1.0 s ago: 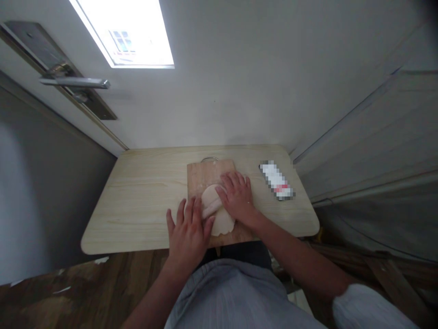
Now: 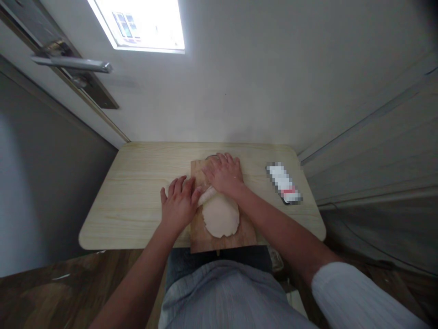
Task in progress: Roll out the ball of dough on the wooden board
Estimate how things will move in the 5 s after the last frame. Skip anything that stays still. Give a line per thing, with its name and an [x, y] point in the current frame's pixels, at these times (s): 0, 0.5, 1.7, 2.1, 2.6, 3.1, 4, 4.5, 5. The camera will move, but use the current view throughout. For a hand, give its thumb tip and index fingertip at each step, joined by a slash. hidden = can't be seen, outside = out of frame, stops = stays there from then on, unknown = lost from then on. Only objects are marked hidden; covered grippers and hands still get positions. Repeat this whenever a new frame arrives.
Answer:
wooden rolling pin: [207, 195] [206, 193] [211, 185] [211, 185] [214, 197] [212, 191] [213, 182] [212, 190] [214, 202]
left hand: [199, 190]/[194, 180] [196, 187]/[191, 178] [201, 166]/[198, 161] [200, 165]/[198, 161] [201, 189]/[198, 179] [201, 176]/[200, 169] [205, 162]/[202, 157] [203, 175]/[200, 168] [199, 198]/[198, 183]
right hand: [204, 168]/[211, 158] [205, 166]/[212, 158] [219, 169]/[224, 160] [220, 168]/[224, 158] [222, 201]/[227, 184] [221, 188]/[227, 174] [223, 169]/[228, 159] [221, 187]/[228, 173] [219, 215]/[226, 193]

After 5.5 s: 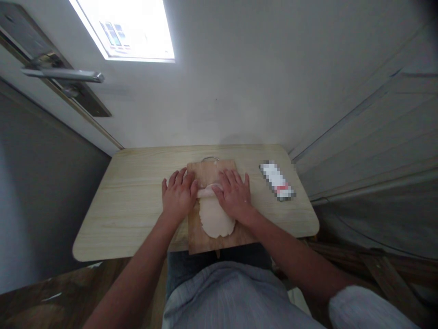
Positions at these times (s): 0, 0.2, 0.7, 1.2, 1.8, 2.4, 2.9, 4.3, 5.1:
wooden rolling pin: [206, 193] [206, 189] [204, 185] [209, 191] [219, 208] [217, 205] [214, 206] [220, 221] [220, 213]
left hand: [196, 183]/[194, 173] [195, 177]/[193, 169] [193, 171]/[190, 162] [199, 186]/[196, 175] [212, 234]/[208, 211] [211, 206]/[209, 207] [203, 190]/[198, 181] [209, 220]/[205, 208] [207, 209]/[201, 200]
right hand: [214, 186]/[218, 173] [212, 177]/[217, 165] [209, 169]/[214, 158] [214, 179]/[217, 167] [231, 214]/[231, 195] [225, 190]/[226, 182] [226, 193]/[226, 180] [230, 225]/[232, 209] [230, 199]/[231, 187]

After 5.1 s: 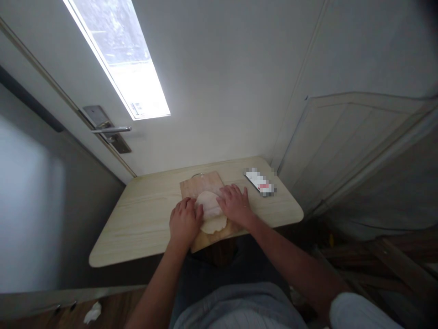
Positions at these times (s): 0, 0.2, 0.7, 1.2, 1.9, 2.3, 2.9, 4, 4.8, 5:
wooden rolling pin: [211, 211] [211, 206] [210, 205] [209, 203] [210, 204] [211, 207] [212, 209] [213, 213] [215, 220] [216, 221]
left hand: [199, 206]/[196, 201] [202, 201]/[197, 194] [201, 194]/[199, 190] [199, 188]/[197, 187] [200, 190]/[197, 189] [202, 193]/[199, 189] [204, 197]/[201, 191] [205, 205]/[201, 197] [209, 217]/[206, 208] [210, 221]/[206, 210]
right hand: [218, 197]/[220, 190] [216, 195]/[217, 185] [214, 190]/[216, 182] [211, 186]/[216, 179] [214, 186]/[218, 179] [216, 189]/[218, 181] [216, 193]/[219, 184] [219, 201]/[220, 193] [224, 215]/[224, 203] [224, 219]/[224, 206]

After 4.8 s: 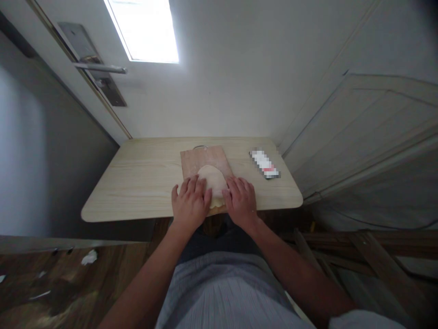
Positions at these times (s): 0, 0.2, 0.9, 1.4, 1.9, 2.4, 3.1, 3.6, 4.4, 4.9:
wooden rolling pin: [216, 194] [216, 195] [216, 200] [216, 197] [216, 193] [214, 188] [212, 185] [212, 184] [214, 189] [216, 195]
left hand: [210, 190]/[207, 181] [210, 194]/[207, 183] [211, 204]/[210, 189] [211, 199]/[209, 187] [210, 192]/[207, 181] [208, 185]/[206, 176] [205, 177]/[202, 170] [203, 174]/[201, 165] [207, 183]/[204, 173] [210, 197]/[210, 187]
right hand: [225, 190]/[227, 179] [225, 194]/[227, 182] [228, 203]/[228, 189] [226, 198]/[227, 186] [223, 190]/[225, 180] [222, 182]/[222, 174] [219, 174]/[219, 168] [219, 171]/[220, 162] [222, 180]/[223, 173] [226, 194]/[226, 182]

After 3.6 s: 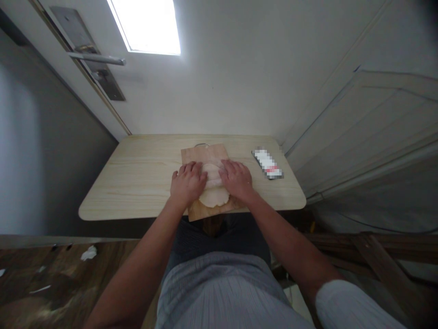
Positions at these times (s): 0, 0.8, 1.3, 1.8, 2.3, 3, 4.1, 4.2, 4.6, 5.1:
wooden rolling pin: [213, 184] [215, 188] [217, 195] [218, 203] [217, 205] [217, 200] [217, 197] [217, 197] [217, 192] [216, 188]
left hand: [204, 173]/[202, 164] [209, 182]/[205, 172] [211, 197]/[212, 186] [212, 212]/[214, 196] [212, 217]/[215, 200] [213, 208]/[213, 192] [212, 199]/[211, 189] [212, 198]/[211, 189] [211, 190]/[209, 180] [209, 181]/[208, 172]
right hand: [221, 170]/[222, 161] [224, 180]/[224, 172] [228, 195]/[228, 182] [233, 207]/[231, 193] [232, 213]/[234, 197] [230, 200]/[231, 187] [228, 194]/[229, 184] [228, 193]/[228, 183] [225, 184]/[226, 175] [224, 177]/[224, 169]

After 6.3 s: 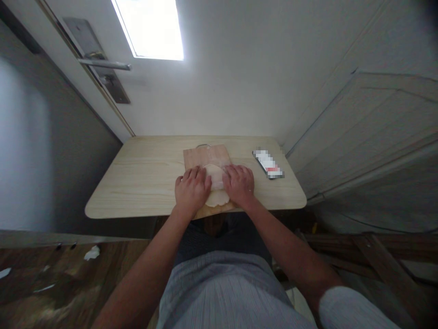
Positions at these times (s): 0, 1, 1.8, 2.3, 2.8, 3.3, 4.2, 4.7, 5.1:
wooden rolling pin: [217, 186] [217, 186] [217, 187] [217, 186] [216, 185] [214, 182] [212, 175] [214, 181] [216, 186]
left hand: [210, 178]/[207, 171] [210, 179]/[207, 171] [211, 181]/[208, 174] [210, 180]/[209, 173] [209, 176]/[207, 168] [208, 171]/[206, 164] [205, 162]/[204, 160] [207, 169]/[205, 164] [211, 181]/[209, 171]
right hand: [225, 175]/[224, 168] [225, 176]/[226, 169] [227, 178]/[225, 172] [226, 177]/[223, 169] [224, 174]/[221, 166] [222, 170]/[221, 161] [217, 162]/[220, 153] [218, 167]/[221, 160] [220, 181]/[224, 170]

